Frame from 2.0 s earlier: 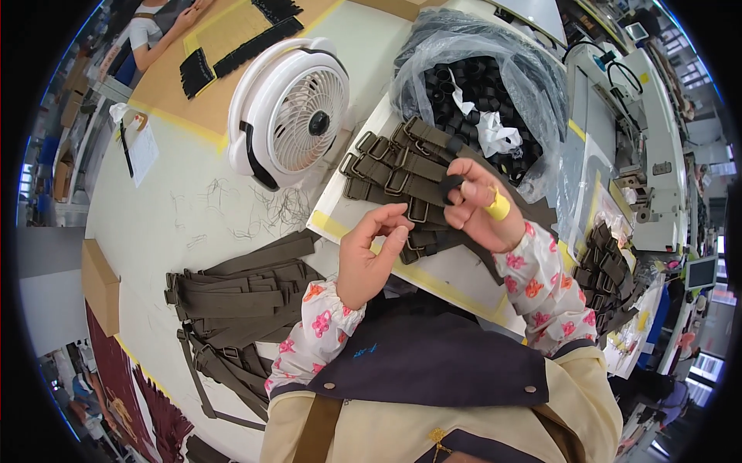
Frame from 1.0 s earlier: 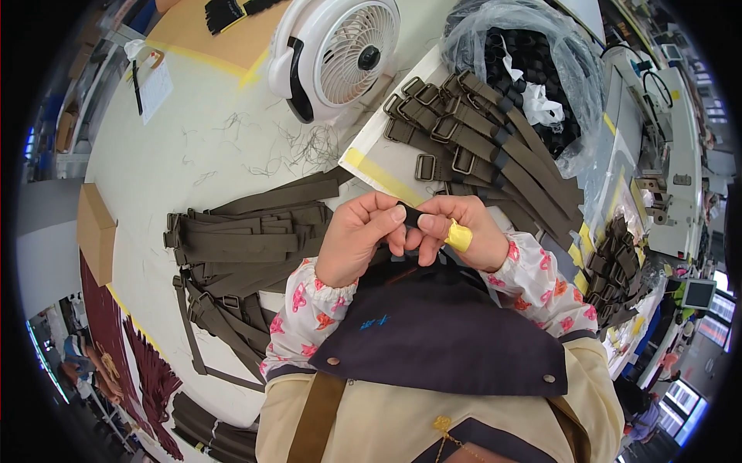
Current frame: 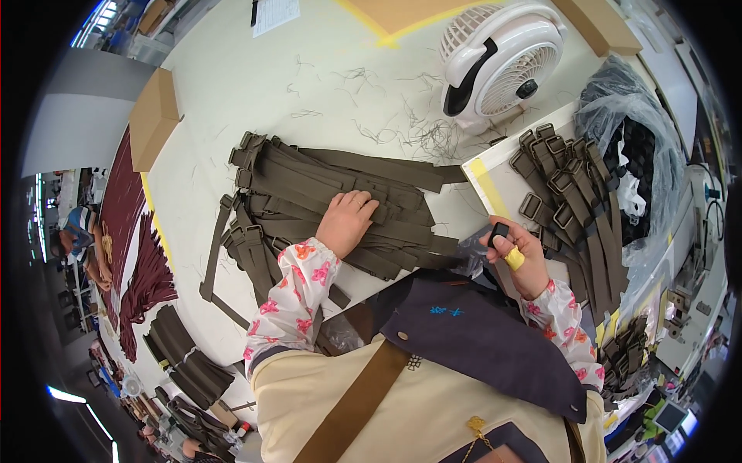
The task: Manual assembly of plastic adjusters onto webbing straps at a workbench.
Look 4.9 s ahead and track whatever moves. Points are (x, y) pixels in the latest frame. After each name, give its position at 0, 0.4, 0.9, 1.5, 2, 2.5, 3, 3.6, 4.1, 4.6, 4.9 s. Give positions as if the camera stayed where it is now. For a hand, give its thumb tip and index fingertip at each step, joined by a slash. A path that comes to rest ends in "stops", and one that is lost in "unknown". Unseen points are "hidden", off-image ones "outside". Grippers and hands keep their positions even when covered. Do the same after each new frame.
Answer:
clear plastic bag of black loops: (632, 156) (632, 156) (632, 156) (632, 156) (632, 156) (632, 156) (644, 159) (670, 180) (650, 164) (727, 242) (685, 242)
black keeper loop: (499, 234) (479, 232) (467, 220) (512, 220) (499, 212) (573, 219) (555, 220) hidden hidden hidden hidden
olive webbing strap with buckle: (325, 188) (325, 196) (397, 170) (432, 180) (487, 205) (576, 248) (560, 249) hidden hidden hidden hidden
left hand: (365, 216)/(375, 202) (409, 218)/(419, 206) (432, 217)/(458, 195) (471, 210)/(485, 208) (506, 220)/(513, 205) (556, 240)/(588, 228) (541, 235)/(573, 234) (578, 253)/(617, 228) (590, 262)/(616, 223) (594, 253)/(617, 204) (606, 246)/(623, 230)
right hand: (497, 237)/(489, 222) (481, 233)/(470, 221) (464, 234)/(461, 227) (517, 220)/(501, 219) (529, 228)/(514, 227) (615, 305)/(629, 289) (688, 210)/(692, 208) (684, 227)/(711, 226) (685, 163)/(686, 164) unknown

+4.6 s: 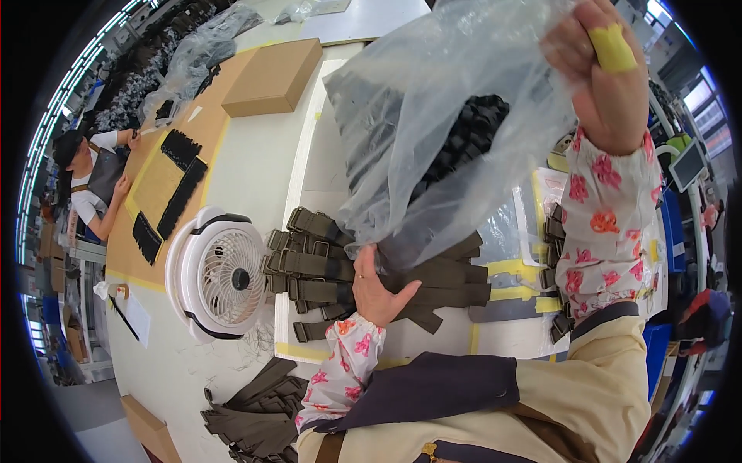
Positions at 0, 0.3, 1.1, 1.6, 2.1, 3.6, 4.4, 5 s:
clear plastic bag of black loops: (441, 139) (437, 196) (447, 187) (416, 187) (418, 197) (417, 220) stops
black keeper loop: hidden hidden hidden hidden hidden (356, 361) (325, 389) (290, 378)
olive webbing strap with buckle: hidden hidden hidden hidden hidden (239, 424) (243, 413) (251, 407)
left hand: (418, 282)/(376, 244) (401, 289)/(391, 266) (377, 163)/(364, 123) (324, 137)/(324, 141) (305, 136)/(315, 136) (364, 367)/(351, 358) (246, 413)/(240, 408) (293, 397)/(283, 393)
right hand: (642, 30)/(636, 36) (522, 114)/(529, 92) (462, 175)/(493, 149) (447, 149)/(448, 150) (463, 199)/(475, 176) (363, 359)/(344, 355) (330, 392)/(335, 386) (292, 378)/(299, 376)

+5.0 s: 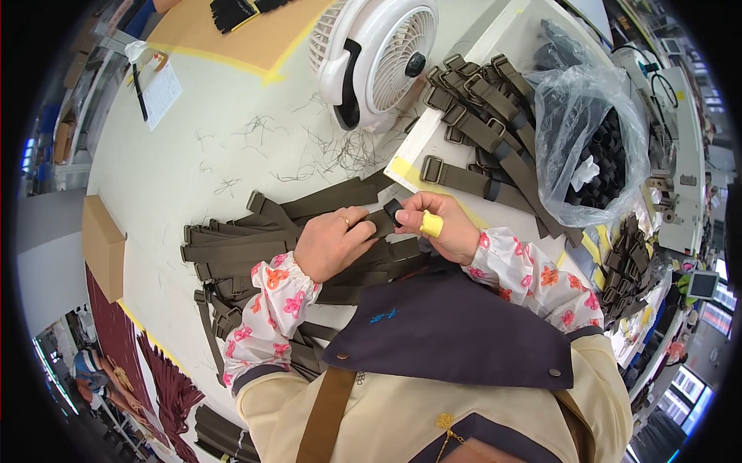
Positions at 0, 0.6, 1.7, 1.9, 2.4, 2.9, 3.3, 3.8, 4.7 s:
pile of olive webbing straps: (267, 249) (267, 249) (267, 249) (267, 249) (284, 253) (281, 236) (266, 208) (249, 203) (249, 203)
black keeper loop: (393, 211) (400, 231) (425, 245) (425, 243) (419, 228) (364, 206) (337, 155) (340, 222) (326, 173)
olive webbing strap with buckle: (330, 229) (348, 227) (365, 230) (383, 234) (400, 201) (349, 175) (334, 124) (342, 187) (352, 150)
olive webbing strap with buckle: (264, 392) (264, 392) (264, 392) (264, 392) (264, 392) (264, 392) (264, 392) (248, 358) (241, 313)
left hand: (367, 240)/(367, 228) (383, 250)/(387, 241) (400, 257)/(388, 250) (407, 267)/(397, 253) (306, 345)/(268, 359) (284, 283)/(260, 314) (275, 270)/(244, 279) (286, 329)/(260, 343) (290, 298)/(259, 304)
right hand: (404, 211)/(404, 212) (407, 231)/(420, 231) (413, 275)/(411, 257) (410, 260)/(409, 258) (427, 247)/(434, 251) (367, 212)/(360, 200) (344, 157)/(344, 144) (352, 231)/(331, 220) (337, 181)/(328, 168)

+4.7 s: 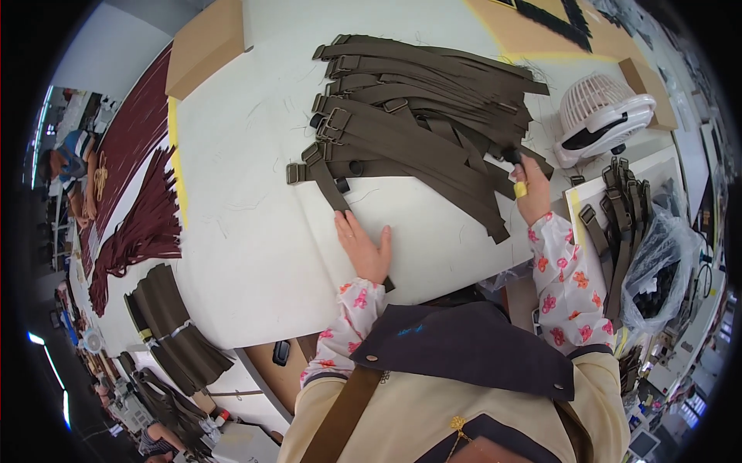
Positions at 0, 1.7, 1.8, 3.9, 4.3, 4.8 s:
black keeper loop: (511, 156) (396, 264) (396, 264) hidden hidden hidden
olive webbing strap with buckle: (501, 156) (372, 253) (372, 253) (372, 253) (372, 253) hidden
black keeper loop: hidden hidden hidden (478, 248) (444, 262) (382, 253)
olive webbing strap with buckle: hidden hidden hidden (420, 250) (416, 265) (420, 250)
left hand: (384, 228)/(348, 211) (394, 280)/(384, 253) (396, 278)/(387, 252) (446, 261)/(455, 251) (452, 277)/(455, 253) (394, 251)/(387, 237)
right hand: (515, 169)/(514, 154) (634, 260)/(643, 256) (637, 259)/(646, 254) (485, 247)/(476, 237) (461, 261)/(456, 252) (486, 243)/(492, 236)

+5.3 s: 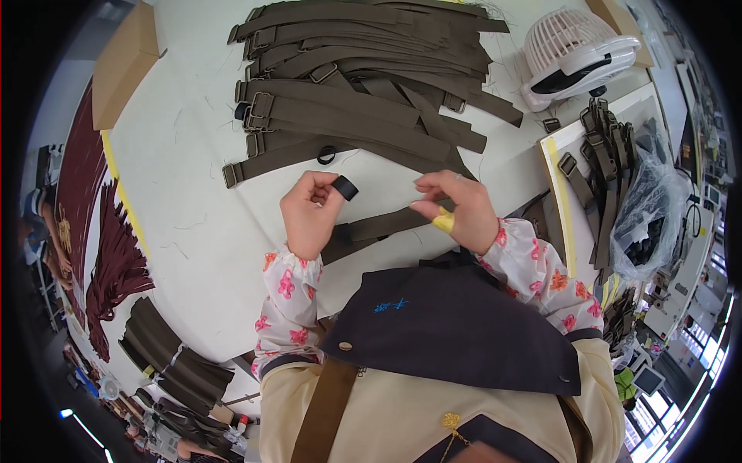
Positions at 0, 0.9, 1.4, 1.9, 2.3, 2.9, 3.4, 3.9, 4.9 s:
black keeper loop: (344, 188) (422, 225) (430, 219) (457, 167) (468, 165) (474, 200) (457, 225) (413, 234) hidden
olive webbing strap with buckle: (345, 123) (345, 123) (345, 123) (350, 129) (359, 149) (379, 199) (370, 211) (362, 222) (377, 262)
black keeper loop: (327, 154) (327, 154) (327, 154) (327, 154) (327, 154) (327, 154) (327, 154) (327, 154) (400, 239)
left hand: (335, 186)/(333, 180) (414, 233)/(413, 204) (420, 227)/(413, 216) (406, 146)/(416, 136) (424, 174)/(435, 160) (410, 212)/(422, 208) (408, 231)/(417, 225) (416, 236)/(413, 221) (385, 254)/(385, 240)
right hand: (416, 208)/(421, 185) (447, 205)/(434, 202) (429, 226)/(428, 214) (455, 177)/(457, 172) (466, 164)/(461, 162) (470, 191)/(460, 190) (449, 217)/(450, 221) (416, 228)/(416, 240) (409, 256)/(396, 231)

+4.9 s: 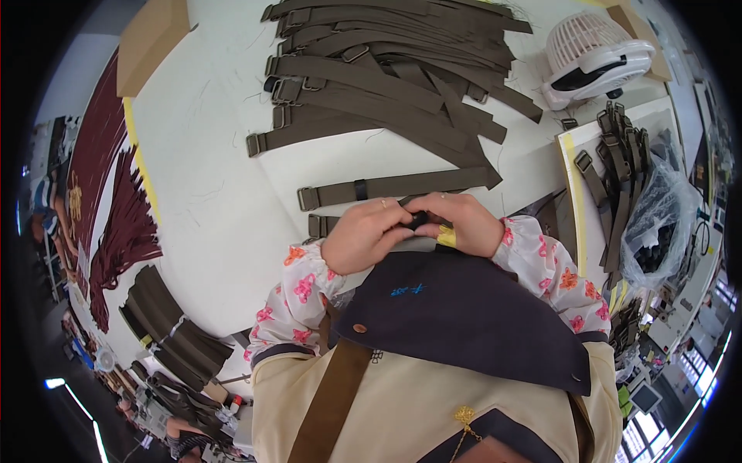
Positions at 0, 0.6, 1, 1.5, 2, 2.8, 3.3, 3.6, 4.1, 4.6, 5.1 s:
black keeper loop: hidden (397, 210) (397, 210) (388, 206) (372, 203) (386, 224) stops
olive webbing strap with buckle: hidden (384, 215) (384, 215) (376, 216) (358, 212) (415, 215) stops
black keeper loop: (361, 189) (353, 200) (363, 233) (352, 244) hidden hidden hidden hidden hidden hidden hidden
olive webbing strap with buckle: (397, 185) (374, 192) (391, 229) (372, 230) (355, 219) hidden hidden hidden hidden hidden hidden
olive webbing strap with buckle: (334, 226) (334, 226) (334, 226) (379, 233) (365, 222) hidden hidden hidden hidden hidden hidden
black keeper loop: (417, 219) (435, 183) (446, 215) (424, 187) (427, 198) (447, 231) (481, 195) (483, 190) (482, 223) (411, 233) (320, 207)
olive webbing strap with buckle: hidden hidden hidden hidden hidden (385, 110) (380, 119) (388, 163) (420, 214) (404, 226) (377, 198)
left hand: (401, 232)/(402, 217) (319, 211)/(313, 202) (342, 244)/(341, 222) (329, 255)/(322, 247) (322, 244)/(319, 216) (391, 179)/(395, 162) (387, 97)/(404, 88) (391, 172)/(418, 159) (426, 233)/(442, 225) (413, 235)/(406, 221) (313, 188)/(310, 172)
right hand: (425, 236)/(414, 210) (437, 189)/(440, 179) (446, 231)/(451, 213) (434, 197)/(434, 187) (434, 209)/(436, 201) (444, 245)/(444, 229) (474, 208)/(474, 193) (482, 199)/(470, 180) (487, 218)/(471, 213) (458, 241)/(454, 233) (473, 204)/(457, 182)

